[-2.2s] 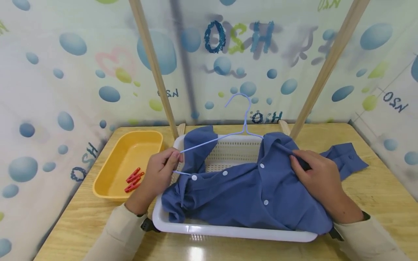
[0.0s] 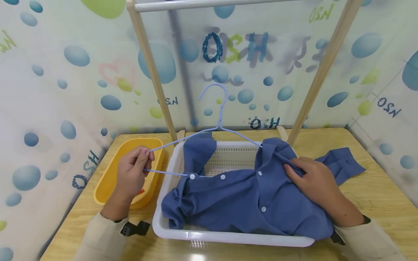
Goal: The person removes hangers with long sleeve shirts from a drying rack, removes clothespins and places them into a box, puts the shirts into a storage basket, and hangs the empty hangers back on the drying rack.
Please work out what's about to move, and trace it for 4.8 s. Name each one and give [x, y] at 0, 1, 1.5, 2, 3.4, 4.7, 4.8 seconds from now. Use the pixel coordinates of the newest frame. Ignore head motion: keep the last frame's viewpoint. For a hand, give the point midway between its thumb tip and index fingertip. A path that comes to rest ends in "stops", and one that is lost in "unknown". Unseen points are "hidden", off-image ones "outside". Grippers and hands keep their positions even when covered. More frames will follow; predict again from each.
light blue wire hanger: [219, 129] [200, 124] [191, 122] [181, 118] [224, 130] [252, 131] [258, 130]
left hand: [146, 155] [129, 159] [120, 161] [110, 160] [149, 163] [172, 169] [173, 168]
right hand: [282, 168] [281, 167] [282, 167] [282, 167] [296, 160] [329, 168] [336, 166]

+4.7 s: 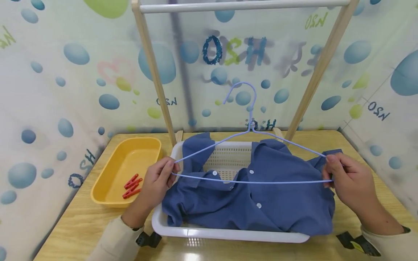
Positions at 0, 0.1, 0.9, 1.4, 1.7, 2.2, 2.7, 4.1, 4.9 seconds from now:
light blue wire hanger: [251, 131] [256, 130] [313, 69] [319, 46] [317, 44] [310, 53] [307, 55] [304, 59] [306, 68]
left hand: [172, 167] [173, 167] [174, 167] [175, 167] [175, 168] [175, 167] [175, 168] [191, 141] [194, 137]
right hand: [324, 166] [330, 165] [372, 131] [377, 107] [372, 102] [365, 108] [361, 109] [362, 121] [365, 129]

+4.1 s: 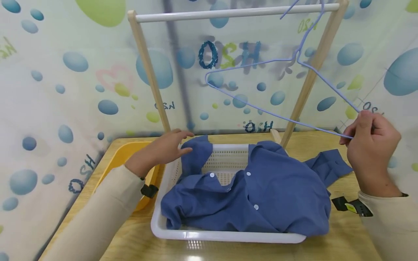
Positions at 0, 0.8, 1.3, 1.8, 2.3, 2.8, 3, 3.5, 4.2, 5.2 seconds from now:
light blue wire hanger: [296, 62] [298, 71] [298, 75] [300, 77] [298, 78] [299, 83] [300, 83] [298, 84] [299, 86] [301, 89]
dark blue long sleeve shirt: [251, 195] [252, 195] [253, 195] [254, 196] [255, 196] [255, 195] [255, 195] [261, 197] [265, 201] [267, 203]
left hand: [188, 144] [192, 141] [198, 151] [200, 174] [200, 177] [205, 186] [206, 186] [267, 177] [301, 188] [290, 192]
right hand: [353, 122] [357, 130] [360, 132] [362, 135] [361, 135] [362, 139] [363, 139] [360, 139] [359, 139] [358, 141]

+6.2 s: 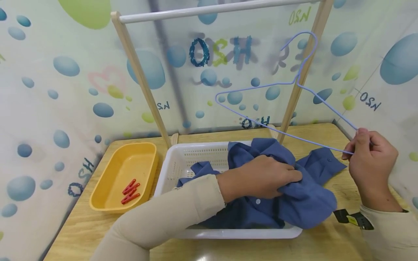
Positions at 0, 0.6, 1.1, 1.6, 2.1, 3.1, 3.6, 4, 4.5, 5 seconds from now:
light blue wire hanger: [296, 84] [296, 86] [294, 87] [293, 88] [293, 88] [292, 90] [288, 91] stops
dark blue long sleeve shirt: [268, 199] [258, 186] [250, 181] [242, 182] [239, 188] [250, 189] stops
left hand: [287, 186] [280, 159] [252, 143] [237, 146] [234, 168] [239, 190] [241, 189] [240, 188] [253, 165] [253, 165]
right hand: [353, 138] [352, 139] [348, 139] [348, 141] [348, 141] [346, 141] [342, 141] stops

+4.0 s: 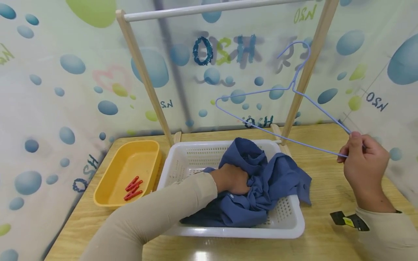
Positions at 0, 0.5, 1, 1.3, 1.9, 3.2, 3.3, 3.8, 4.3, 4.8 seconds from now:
dark blue long sleeve shirt: [251, 189] [250, 191] [249, 191] [249, 192] [249, 192] [248, 195] [249, 195] [246, 196] [245, 192] [241, 191]
left hand: [242, 187] [255, 165] [256, 165] [256, 170] [256, 171] [288, 173] [289, 174] [286, 177] [270, 164] [258, 169]

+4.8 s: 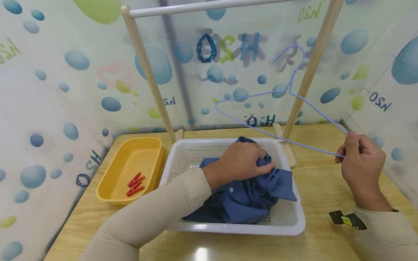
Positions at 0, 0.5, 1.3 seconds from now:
left hand: [260, 167] [256, 182] [257, 185]

